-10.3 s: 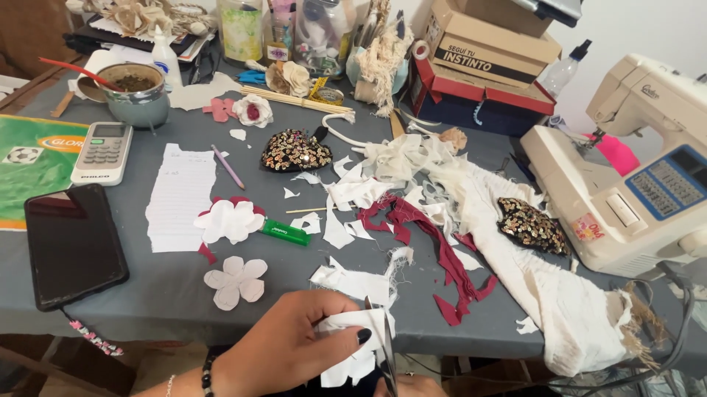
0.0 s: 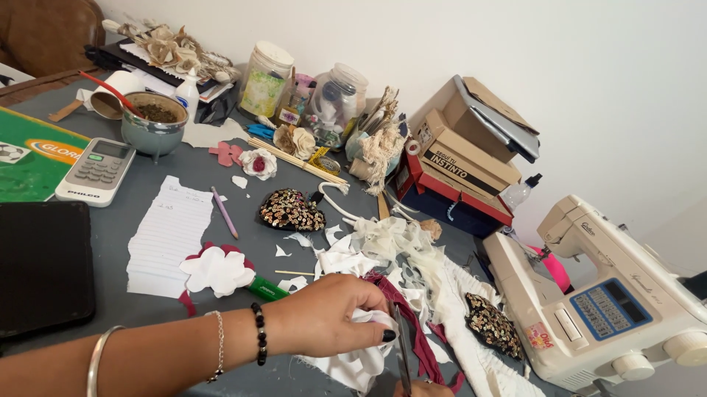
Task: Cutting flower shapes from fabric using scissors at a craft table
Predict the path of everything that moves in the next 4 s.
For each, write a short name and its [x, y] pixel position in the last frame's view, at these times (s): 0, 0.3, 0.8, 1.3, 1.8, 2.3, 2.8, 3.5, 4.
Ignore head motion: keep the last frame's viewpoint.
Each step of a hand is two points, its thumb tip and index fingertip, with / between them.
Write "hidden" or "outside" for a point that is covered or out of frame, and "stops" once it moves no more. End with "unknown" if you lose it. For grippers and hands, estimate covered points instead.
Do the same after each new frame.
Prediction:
metal scissors: hidden [408, 361] [422, 374] outside outside outside outside outside outside
white fabric piece with pinned flower template: [362, 344] [364, 352] outside outside outside outside outside outside outside
left hand: [384, 333]/[377, 328] [379, 339]/[379, 334] outside outside outside outside outside outside/[370, 396] outside/[379, 393]

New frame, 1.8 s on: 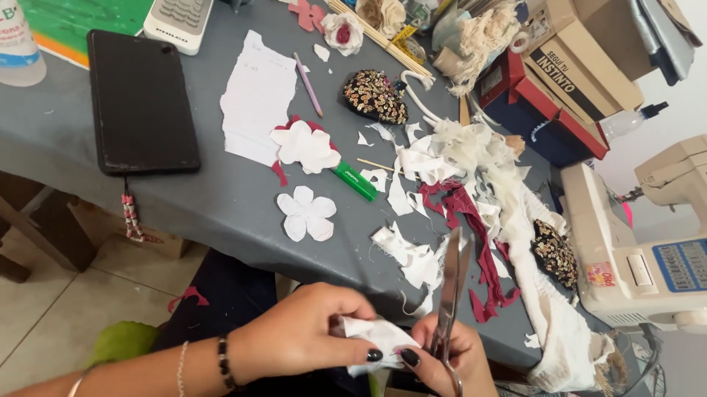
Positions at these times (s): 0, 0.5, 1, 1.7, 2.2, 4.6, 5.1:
metal scissors: [447, 312] [431, 320] [443, 329] [401, 357] [407, 353] [397, 343] [400, 330]
white fabric piece with pinned flower template: [378, 342] [380, 346] [386, 341] [446, 312] [452, 313] [418, 326] [421, 320]
left hand: [374, 354]/[372, 339] [385, 335]/[396, 312] [399, 364]/[399, 330] [443, 315]/[460, 286] [446, 315]/[470, 286] [424, 324]/[426, 321] [426, 316]/[427, 312]
right hand: [404, 348]/[415, 350] [400, 358]/[391, 347] [396, 348]/[401, 355] [372, 388]/outside [371, 384]/[390, 394] [371, 388]/[380, 391] [378, 376]/[386, 384]

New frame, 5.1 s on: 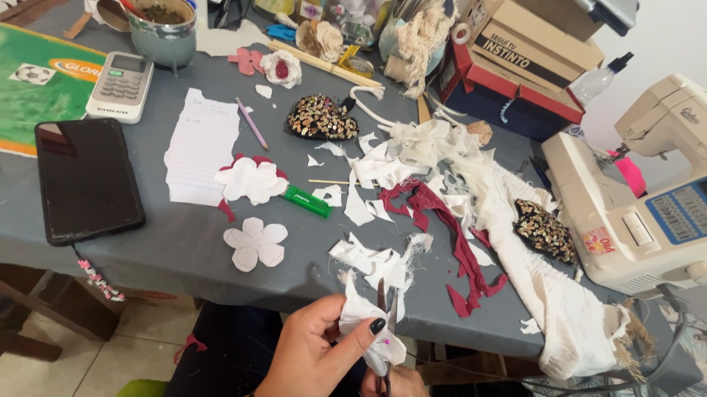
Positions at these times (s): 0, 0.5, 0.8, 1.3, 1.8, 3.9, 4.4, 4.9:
metal scissors: [384, 344] [404, 316] [416, 299] [444, 288] [462, 279] hidden [399, 314] [408, 317]
white fabric piece with pinned flower template: [371, 330] [387, 309] [403, 283] [401, 287] [380, 323] [399, 283] stops
left hand: [374, 325]/[378, 320] [391, 300]/[384, 311] [411, 263]/[386, 277] [417, 274]/[383, 273] [382, 337]/[389, 297] [397, 294]/[402, 276] [394, 291]/[400, 273] [399, 283]/[402, 271]

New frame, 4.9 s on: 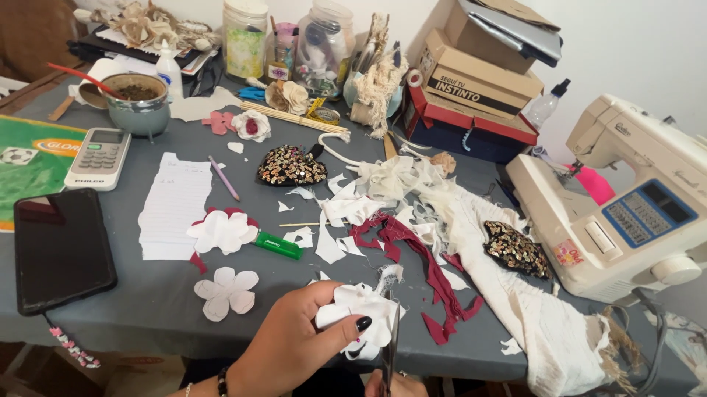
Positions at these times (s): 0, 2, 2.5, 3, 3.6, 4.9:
metal scissors: [389, 355] hidden hidden [391, 371] [388, 352] [410, 324]
white fabric piece with pinned flower template: [357, 320] [350, 309] [355, 357] [358, 361] [359, 359] [359, 316]
left hand: [360, 320]/[365, 308] [349, 306]/[340, 309] [351, 342]/[358, 340] [359, 342]/[358, 345] [358, 343]/[360, 335] [368, 301]/[370, 302]

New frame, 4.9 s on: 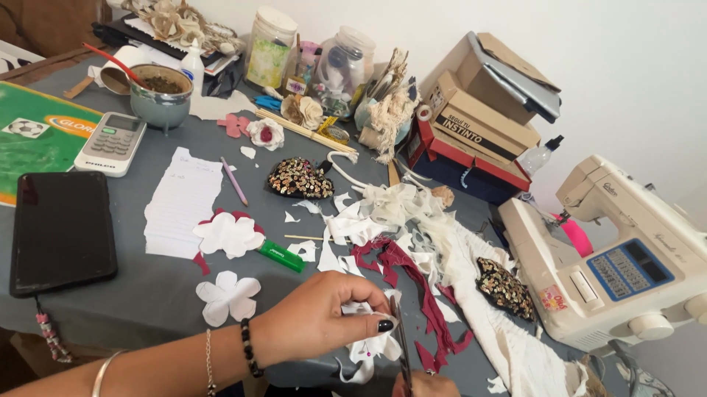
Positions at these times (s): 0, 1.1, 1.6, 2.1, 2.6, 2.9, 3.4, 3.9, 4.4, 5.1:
metal scissors: [402, 351] [412, 234] [417, 230] [415, 232] [383, 234] [371, 239] [369, 240] [370, 237] [375, 235] [371, 239]
white fabric piece with pinned flower template: [372, 336] [360, 253] [355, 252] [356, 258] [345, 223] stops
left hand: [384, 322]/[384, 323] [366, 244]/[365, 236] [367, 243]/[366, 242] [369, 243]/[374, 241] [354, 214]/[360, 214] [352, 212]/[357, 216] [351, 211]/[357, 217] [353, 208]/[360, 213] [352, 213]/[356, 217] [353, 212]/[355, 221]
right hand: [396, 393]/outside [381, 261]/[380, 261] [382, 254]/[382, 257] [380, 253]/[383, 254] [373, 261]/[367, 272] [362, 258]/[362, 281] [360, 260]/[364, 282] [361, 261]/[366, 284] stops

